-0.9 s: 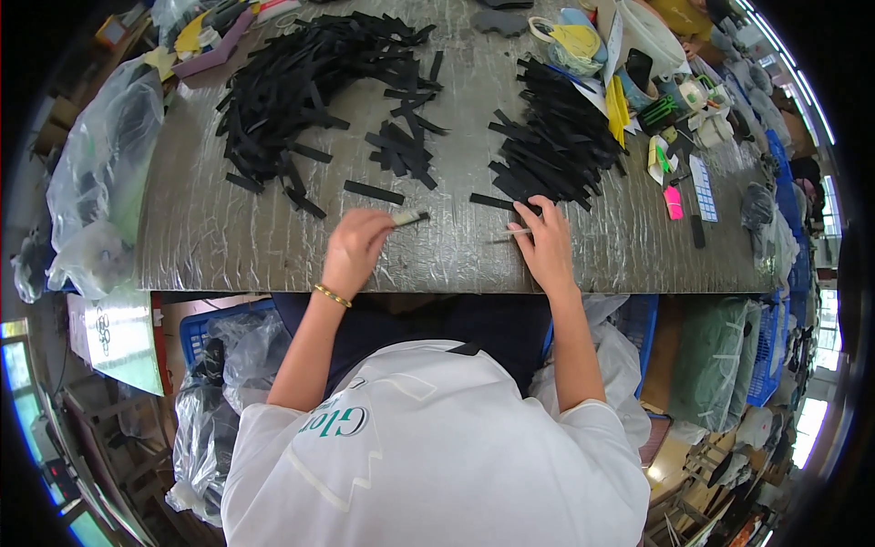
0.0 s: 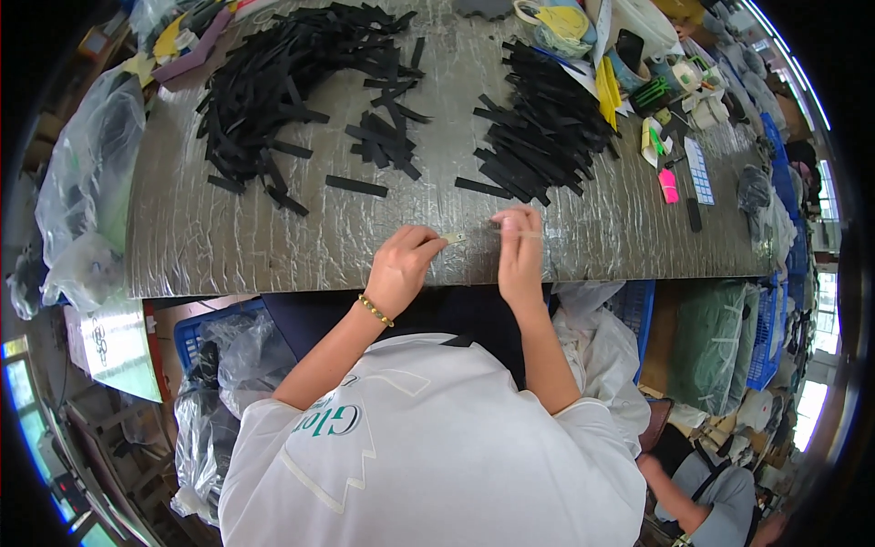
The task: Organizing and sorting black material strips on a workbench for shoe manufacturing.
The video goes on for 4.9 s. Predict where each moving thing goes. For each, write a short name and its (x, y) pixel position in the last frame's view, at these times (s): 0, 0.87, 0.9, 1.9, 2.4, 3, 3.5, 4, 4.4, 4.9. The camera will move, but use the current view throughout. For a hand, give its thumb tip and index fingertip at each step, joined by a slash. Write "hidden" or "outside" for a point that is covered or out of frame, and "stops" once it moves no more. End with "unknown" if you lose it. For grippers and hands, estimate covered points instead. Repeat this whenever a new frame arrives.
beige marking template: (446, 239) (446, 238) (446, 237) (445, 237) (361, 183) (381, 192) (445, 240) (455, 240) stops
thin silver marking pen: (520, 232) (498, 236) (498, 238) (462, 240) (470, 252) (485, 221) (491, 254) (478, 258) (514, 238) (518, 232)
black material strip: (461, 238) (461, 236) (461, 237) (456, 232) (446, 226) (478, 184) stops
black material strip: (357, 186) (357, 186) (357, 186) (357, 186) (362, 187) (391, 191) (460, 236) (465, 239) stops
left hand: (429, 255)/(442, 244) (428, 256)/(447, 243) (428, 256)/(447, 243) (429, 248)/(439, 229) (343, 191)/(344, 182) (361, 205)/(360, 194) (424, 255)/(432, 245) (436, 256)/(448, 244) (436, 255)/(454, 240) (439, 255)/(457, 239)
right hand: (497, 224)/(494, 224) (474, 235)/(472, 234) (474, 236)/(472, 235) (466, 244)/(461, 230) (466, 241)/(465, 224) (475, 215)/(482, 188) (474, 248)/(484, 236) (464, 250)/(473, 245) (505, 227)/(491, 232) (520, 216)/(488, 224)

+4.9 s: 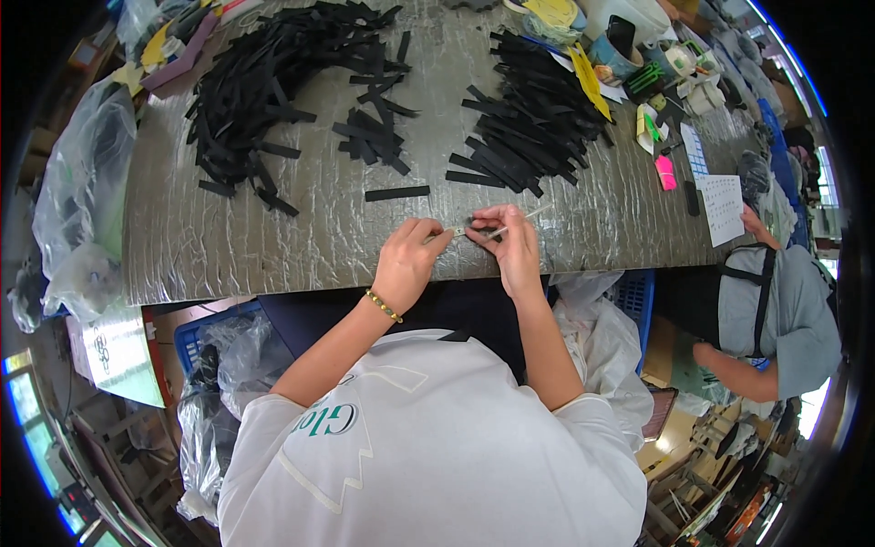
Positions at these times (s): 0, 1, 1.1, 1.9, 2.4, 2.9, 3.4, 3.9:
beige marking template: (450, 232) (450, 233) (449, 233) (446, 225) (426, 209) (422, 208) (440, 234) (440, 234)
thin silver marking pen: (511, 224) (498, 232) (498, 232) (458, 230) (465, 221) (495, 224) (463, 250) (499, 229)
black material strip: (461, 231) (461, 232) (460, 231) (451, 227) (430, 237) (485, 191) stops
black material strip: (396, 193) (396, 193) (396, 193) (396, 193) (396, 193) (435, 205) (451, 231) (451, 232)
left hand: (432, 250)/(450, 233) (435, 250)/(449, 236) (433, 249)/(449, 235) (429, 239)/(445, 208) (412, 224)/(412, 212) (404, 226)/(412, 216) (419, 254)/(433, 240) (420, 255)/(439, 239)
right hand: (513, 207)/(481, 217) (472, 229)/(470, 230) (471, 231)/(469, 232) (462, 235)/(460, 223) (456, 229)/(457, 208) (485, 227)/(492, 204) (451, 243)/(461, 237) (484, 219)/(484, 219)

